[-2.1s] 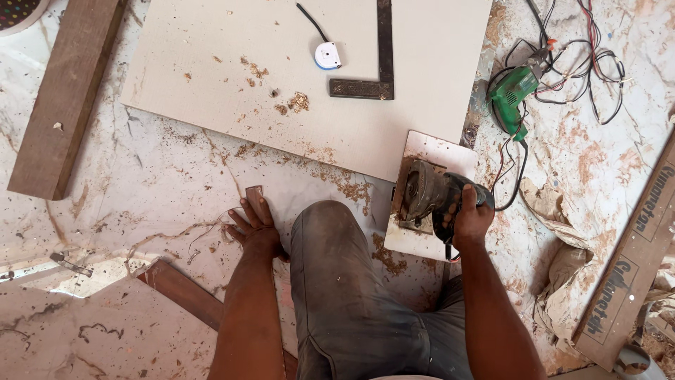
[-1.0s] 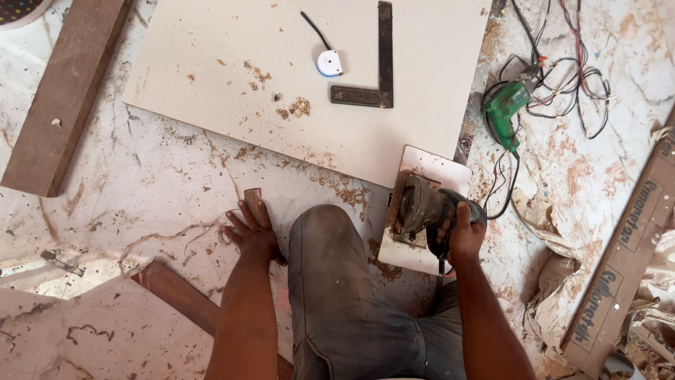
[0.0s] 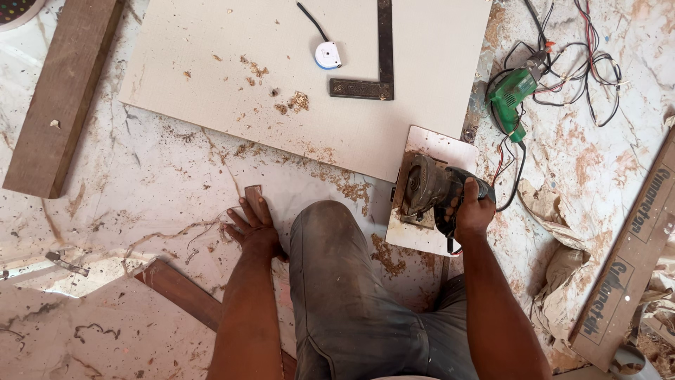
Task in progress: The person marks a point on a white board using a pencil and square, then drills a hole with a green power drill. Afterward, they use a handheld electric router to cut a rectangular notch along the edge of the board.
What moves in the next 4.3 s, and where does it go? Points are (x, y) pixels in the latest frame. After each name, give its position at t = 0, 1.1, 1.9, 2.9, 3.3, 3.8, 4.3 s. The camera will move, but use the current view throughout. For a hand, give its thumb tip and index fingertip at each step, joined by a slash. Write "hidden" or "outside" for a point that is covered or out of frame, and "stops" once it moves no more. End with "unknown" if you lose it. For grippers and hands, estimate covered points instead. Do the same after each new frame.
handheld electric cutter with white base plate: (435, 187) (436, 196) (436, 191) (439, 191) (439, 188) (436, 207) (438, 195)
right hand: (469, 179)/(460, 194) (469, 190)/(459, 205) (469, 183)/(460, 197) (472, 183)/(462, 200) (473, 178)/(463, 195) (470, 203)/(460, 216) (473, 190)/(464, 205)

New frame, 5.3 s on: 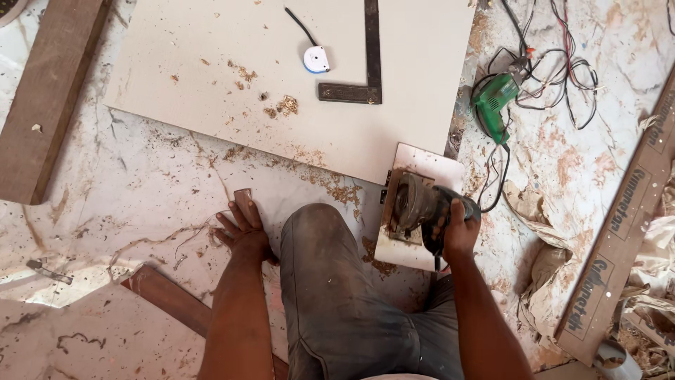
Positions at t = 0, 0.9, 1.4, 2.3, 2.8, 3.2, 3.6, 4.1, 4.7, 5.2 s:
handheld electric cutter with white base plate: (422, 205) (426, 188) (422, 203) (427, 188) (424, 205) (426, 200) (427, 190) (427, 196) (429, 196) (430, 189)
right hand: (457, 199)/(447, 210) (461, 182)/(452, 194) (457, 201)/(446, 213) (462, 183)/(453, 194) (458, 202)/(448, 215) (460, 195)/(449, 209) (462, 185)/(452, 197) (461, 192)/(453, 202) (463, 190)/(452, 205) (465, 184)/(455, 197)

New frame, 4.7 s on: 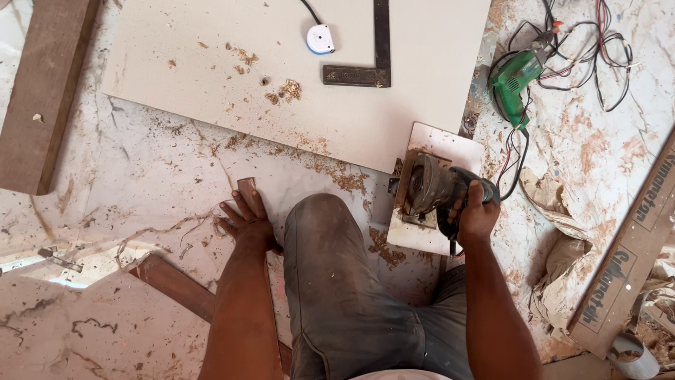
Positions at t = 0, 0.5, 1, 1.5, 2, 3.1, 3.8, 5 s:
right hand: (476, 182)/(463, 197) (478, 174)/(466, 188) (473, 195)/(461, 209) (478, 180)/(466, 193) (479, 177)/(469, 183) (479, 177)/(467, 190) (475, 200)/(463, 212) (481, 174)/(470, 187)

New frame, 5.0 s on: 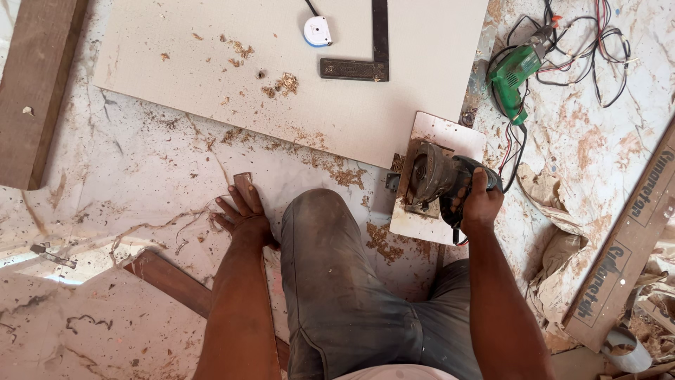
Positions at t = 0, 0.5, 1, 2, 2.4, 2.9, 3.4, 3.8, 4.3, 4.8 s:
handheld electric cutter with white base plate: (441, 175) (435, 195) (439, 188) (439, 181) (433, 183) (425, 179) (423, 176) (429, 181) (431, 185) (423, 173)
right hand: (478, 170)/(467, 183) (473, 196)/(460, 208) (477, 186)/(463, 198) (478, 177)/(467, 189) (466, 180)/(458, 192) (456, 172)/(446, 187) (455, 171)/(445, 184) (465, 177)/(454, 192) (468, 183)/(457, 195) (456, 168)/(446, 181)

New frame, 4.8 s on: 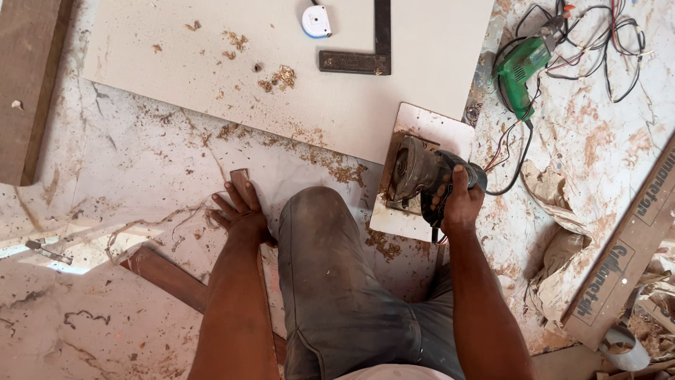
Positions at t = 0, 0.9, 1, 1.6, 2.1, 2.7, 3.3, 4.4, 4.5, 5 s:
handheld electric cutter with white base plate: (424, 171) (426, 174) (427, 174) (429, 179) (425, 174) (464, 192) (455, 192) (440, 192) stops
right hand: (459, 166)/(448, 180) (462, 172)/(453, 184) (464, 174)/(453, 186) (466, 176)/(455, 188) (459, 172)/(450, 185) (530, 200)/(506, 201) (507, 193)/(489, 198) (482, 193)/(468, 203) stops

